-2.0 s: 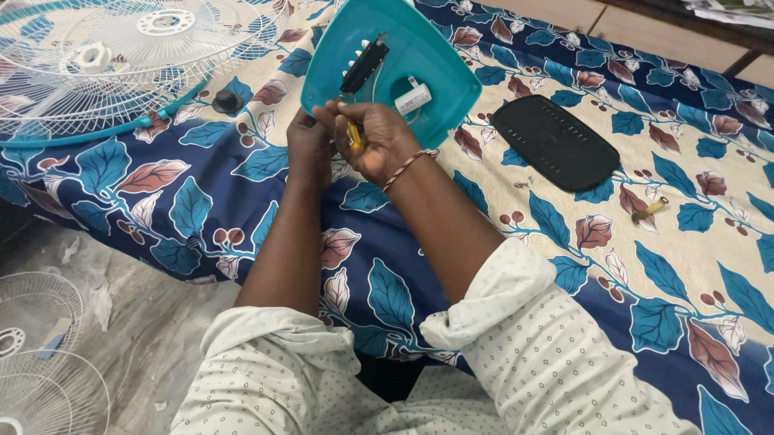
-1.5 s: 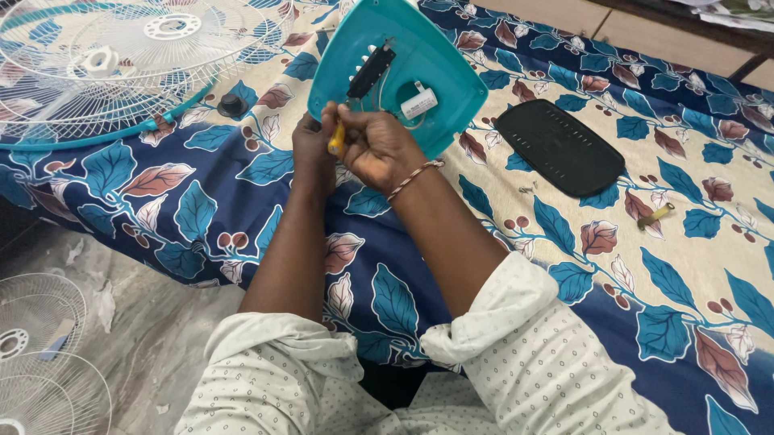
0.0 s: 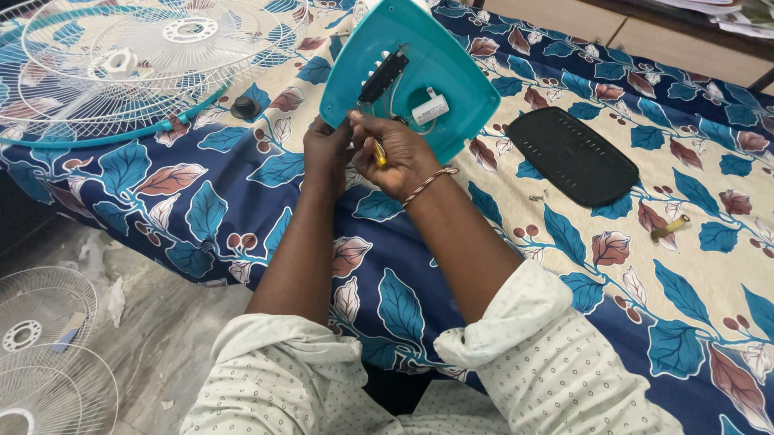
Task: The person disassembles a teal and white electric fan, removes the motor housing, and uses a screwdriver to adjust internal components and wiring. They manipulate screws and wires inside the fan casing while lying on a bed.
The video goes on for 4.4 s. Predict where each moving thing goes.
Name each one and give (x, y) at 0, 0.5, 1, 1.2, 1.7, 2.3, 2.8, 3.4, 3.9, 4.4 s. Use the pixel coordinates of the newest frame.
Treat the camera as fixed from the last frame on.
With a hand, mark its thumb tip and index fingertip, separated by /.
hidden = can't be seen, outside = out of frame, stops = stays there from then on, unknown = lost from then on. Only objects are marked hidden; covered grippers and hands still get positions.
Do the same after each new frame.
yellow-handled screwdriver: (376, 147) (381, 154) (394, 168) (391, 167) (391, 171) (393, 170) (393, 168) (440, 190) (421, 169) (389, 169)
left hand: (350, 118)/(350, 111) (356, 116)/(318, 94) (349, 116)/(336, 119) (330, 114)/(329, 123) (344, 119)/(341, 114) (359, 152)/(366, 135) (333, 144)/(341, 114) (326, 139)/(317, 124) (300, 135)/(299, 130) (320, 155)/(321, 146)
right hand: (356, 111)/(353, 113) (360, 130)/(354, 126) (383, 141)/(371, 143) (382, 164)/(373, 156) (381, 165)/(375, 161) (384, 160)/(378, 161) (386, 164)/(378, 160) (462, 152)/(451, 149) (412, 172)/(417, 171) (381, 172)/(383, 167)

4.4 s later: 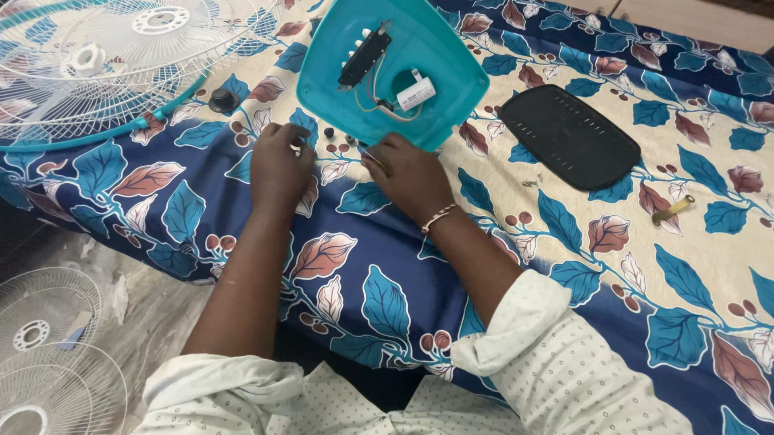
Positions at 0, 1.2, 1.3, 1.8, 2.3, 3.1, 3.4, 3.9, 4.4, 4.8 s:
yellow-handled screwdriver: (375, 160) (438, 154) (478, 148) (537, 152) (549, 149) (549, 123) (525, 105) (439, 117) (428, 114) (428, 112)
left hand: (304, 148)/(304, 138) (370, 167)/(372, 158) (397, 171)/(400, 162) (510, 172)/(515, 161) (508, 174)/(509, 163) (425, 124)/(430, 111) (417, 116)/(410, 85) (407, 85)/(408, 66) (404, 78)/(410, 61) (404, 75)/(410, 60)
right hand: (366, 164)/(368, 158) (422, 169)/(423, 161) (461, 162)/(462, 155) (524, 164)/(521, 162) (534, 157)/(520, 159) (552, 131)/(544, 108) (525, 118)/(514, 82) (445, 108)/(423, 94) (434, 99)/(414, 90) (433, 101)/(415, 92)

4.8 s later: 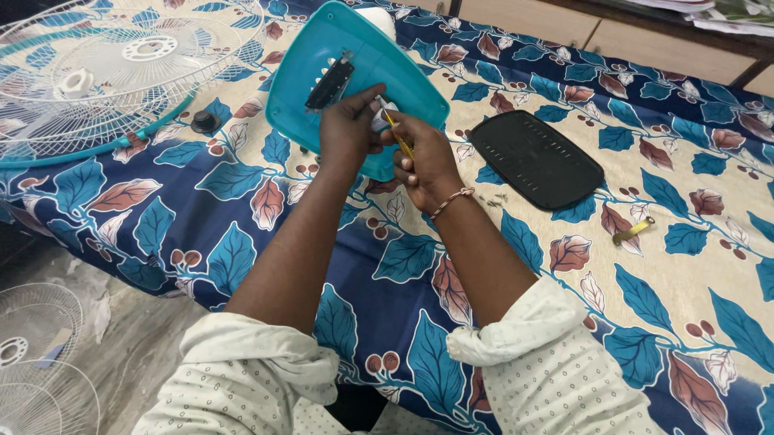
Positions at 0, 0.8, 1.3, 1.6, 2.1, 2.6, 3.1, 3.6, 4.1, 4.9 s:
yellow-handled screwdriver: (398, 135) (393, 122) (386, 115) (388, 122) (398, 134) (389, 121) (389, 118) (395, 141) (388, 118) (386, 143)
right hand: (401, 125)/(386, 117) (388, 116)/(384, 115) (385, 130)/(392, 128) (383, 128)/(391, 142) (400, 125)/(389, 130) (388, 120)/(381, 125) (386, 141)/(395, 136) (397, 124)/(383, 120) (386, 122)/(379, 131) (395, 124)/(381, 122)

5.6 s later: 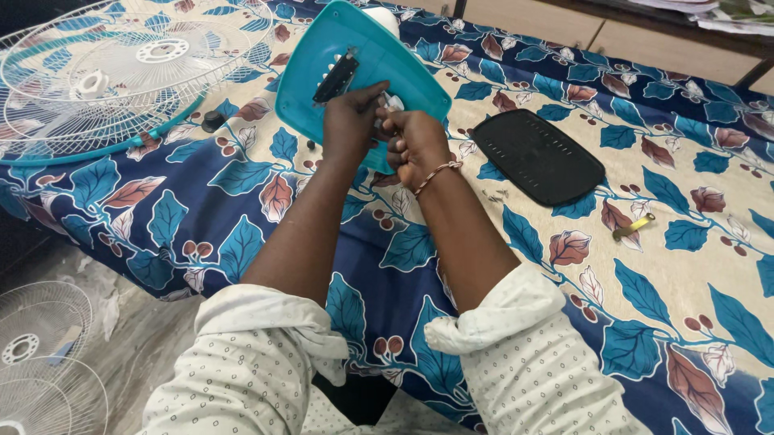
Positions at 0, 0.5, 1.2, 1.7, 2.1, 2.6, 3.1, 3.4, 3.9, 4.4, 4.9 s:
left hand: (382, 99)/(389, 82) (383, 102)/(385, 87) (365, 100)/(362, 91) (394, 161)/(377, 126) (397, 168)/(376, 134) (378, 131)/(374, 134) (385, 134)/(375, 135) (375, 143)/(361, 134) (385, 110)/(377, 132) (378, 105)/(388, 118) (385, 110)/(375, 130)
right hand: (392, 117)/(383, 113) (388, 124)/(391, 124) (385, 120)/(401, 121) (387, 115)/(381, 121) (413, 78)/(435, 29) (390, 114)/(415, 44) (389, 114)/(410, 42) (382, 116)/(409, 43) stops

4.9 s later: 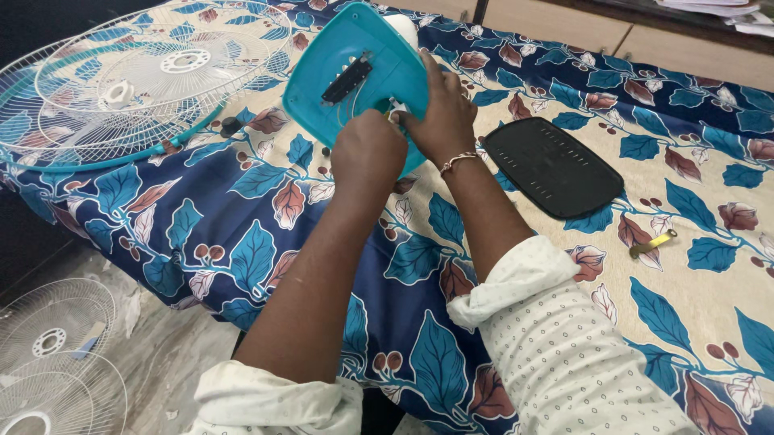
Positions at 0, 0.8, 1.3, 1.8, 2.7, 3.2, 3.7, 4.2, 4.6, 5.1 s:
yellow-handled screwdriver: (391, 114) (385, 117) (384, 116) (383, 115) (379, 118) (376, 116) (377, 116) (368, 120) (366, 121) (366, 112)
teal and white fan body: (362, 89) (357, 89) (357, 88) (353, 91) (353, 92) (349, 92) (349, 90) (346, 92) stops
white capacitor: (397, 111) (394, 113) (394, 112) (390, 113) (389, 114) (386, 114) (386, 114) (382, 115) stops
left hand: (392, 120)/(383, 139) (385, 146)/(377, 126) (380, 152)/(378, 131) (391, 150)/(383, 134) (391, 127)/(371, 136) (379, 131)/(370, 129) (381, 125)/(375, 134) (376, 119)/(383, 130) (367, 139)/(363, 145) (376, 123)/(359, 130)
right hand: (392, 123)/(424, 51) (389, 124)/(420, 53) (389, 125)/(420, 52) (382, 122)/(416, 56) (386, 126)/(413, 56) (387, 124)/(411, 53) (386, 123)/(412, 54) (388, 123)/(412, 54) (380, 127)/(402, 53) (383, 124)/(400, 54)

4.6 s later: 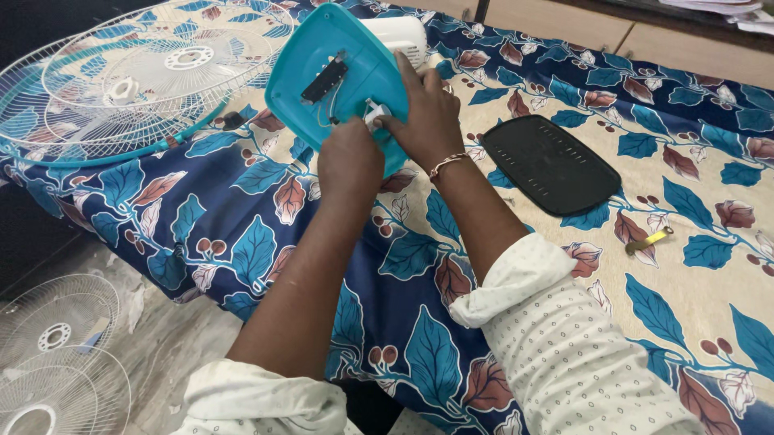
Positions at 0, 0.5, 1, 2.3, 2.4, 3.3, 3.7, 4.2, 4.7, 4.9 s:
left hand: (365, 136)/(361, 142) (373, 121)/(357, 128) (359, 113)/(377, 121) (360, 112)/(352, 123) (359, 116)/(355, 132) (361, 122)/(357, 128) (352, 108)/(365, 127) (351, 125)/(348, 129) (359, 122)/(338, 117) (351, 120)/(342, 125)
right hand: (378, 125)/(399, 51) (380, 122)/(397, 52) (381, 121)/(401, 52) (380, 119)/(395, 47) (383, 120)/(397, 49) (387, 117)/(396, 55) stops

